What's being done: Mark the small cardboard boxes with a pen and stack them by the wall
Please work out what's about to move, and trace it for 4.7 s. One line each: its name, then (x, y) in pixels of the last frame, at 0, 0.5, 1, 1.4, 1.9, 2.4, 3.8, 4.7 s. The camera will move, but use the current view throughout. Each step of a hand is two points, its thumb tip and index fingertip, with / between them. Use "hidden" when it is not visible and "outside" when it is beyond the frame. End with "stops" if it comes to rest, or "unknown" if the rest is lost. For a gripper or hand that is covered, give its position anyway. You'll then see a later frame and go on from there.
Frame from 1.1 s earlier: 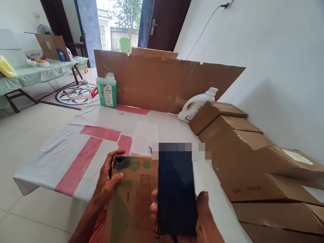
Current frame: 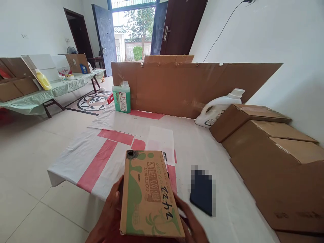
green-printed coconut cardboard box: (149, 194) (130, 160) (126, 138) (121, 108) (121, 104) (117, 104) stops
plain cardboard box with torn corner: (303, 238) hidden hidden hidden hidden hidden outside (148, 157)
left hand: (117, 189)/(125, 177) (91, 174)/(107, 161) (121, 157)/(117, 153) (118, 118)/(116, 115) (116, 111)/(115, 110) (137, 131)/(129, 125) (270, 230)/(221, 160) (127, 155)/(134, 153)
right hand: (176, 214)/(171, 198) (158, 176)/(154, 155) (139, 158)/(141, 147) (127, 124)/(130, 118) (125, 118)/(128, 112) (157, 153)/(154, 148) (291, 234)/(298, 223) (155, 175)/(156, 167)

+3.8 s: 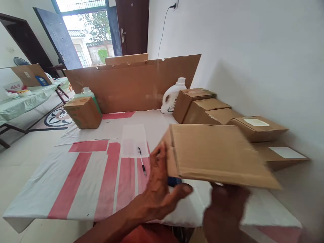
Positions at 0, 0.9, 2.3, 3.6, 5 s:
plain cardboard box with torn corner: (215, 154) (120, 160) (113, 165) (104, 225) outside
black and clear pen: (142, 162) (142, 162) (142, 162) (142, 162) (151, 232)
left hand: (189, 186)/(163, 142) (97, 164)/(106, 159) (98, 188)/(90, 168) (104, 207)/(105, 191) (111, 237)/(115, 199)
right hand: (212, 181)/(218, 170) (128, 173)/(130, 165) (130, 168)/(129, 163) (115, 205)/(110, 191) (130, 226)/(124, 221)

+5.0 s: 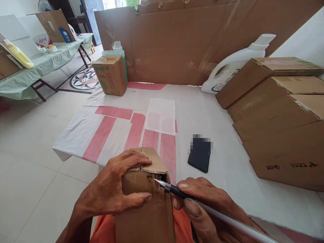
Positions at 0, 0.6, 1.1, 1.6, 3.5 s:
plain cardboard box with torn corner: (145, 199) (144, 197) (144, 182) (144, 184) (139, 188)
dark smartphone: (200, 153) (200, 153) (200, 153) (201, 149) (200, 184)
black and clear pen: (213, 211) (246, 213) (175, 144) (176, 151) (176, 151)
left hand: (149, 193)/(154, 165) (148, 190)/(152, 163) (144, 180)/(147, 157) (144, 177)/(150, 158) (144, 176)/(147, 157)
right hand: (189, 198)/(181, 191) (202, 189)/(196, 200) (175, 152)/(175, 152) (190, 154)/(208, 158) (236, 183)/(173, 180)

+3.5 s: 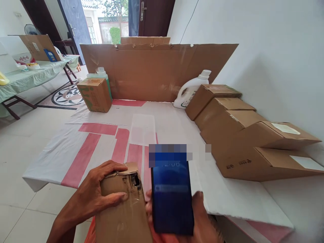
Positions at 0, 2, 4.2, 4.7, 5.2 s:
plain cardboard box with torn corner: (122, 206) (131, 174) (89, 107) stops
cardboard box with white label and circled hole: (271, 165) (271, 165) (271, 165) (271, 165) (262, 167)
dark smartphone: (171, 191) (174, 162) stops
left hand: (126, 191)/(129, 172) (104, 174)/(114, 166) (107, 119)/(94, 110) (237, 163)/(228, 146) (250, 163)/(237, 146)
right hand: (195, 185)/(151, 191) (136, 189)/(136, 175) (171, 140)/(169, 138) (290, 172)/(292, 171) (277, 178)/(271, 173)

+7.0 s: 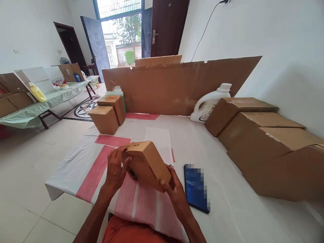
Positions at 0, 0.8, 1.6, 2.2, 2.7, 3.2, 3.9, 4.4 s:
cardboard box with white label and circled hole: (147, 165) (143, 190) (135, 192) (144, 217) (146, 212) (148, 215) (150, 214) (149, 211)
black and clear pen: (171, 167) (171, 167) (171, 167) (171, 167) (171, 176) (165, 192) (176, 178) (174, 160)
left hand: (130, 156)/(128, 149) (118, 169)/(118, 162) (125, 170)/(122, 164) (136, 189)/(145, 172) (134, 199)/(134, 173) (140, 204)/(134, 167) (139, 204)/(135, 168) (138, 199)/(132, 168)
right hand: (161, 177)/(161, 164) (158, 191)/(157, 198) (132, 168)/(138, 157) (148, 190)/(158, 176) (174, 189)/(173, 192) (151, 185)/(147, 182) (159, 175)/(158, 180) (172, 166)/(177, 172)

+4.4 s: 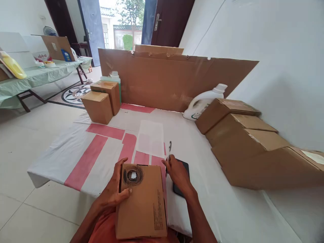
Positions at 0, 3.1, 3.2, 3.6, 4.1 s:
dark smartphone: (182, 175) hidden (147, 198) stops
black and clear pen: (169, 154) (167, 161) stops

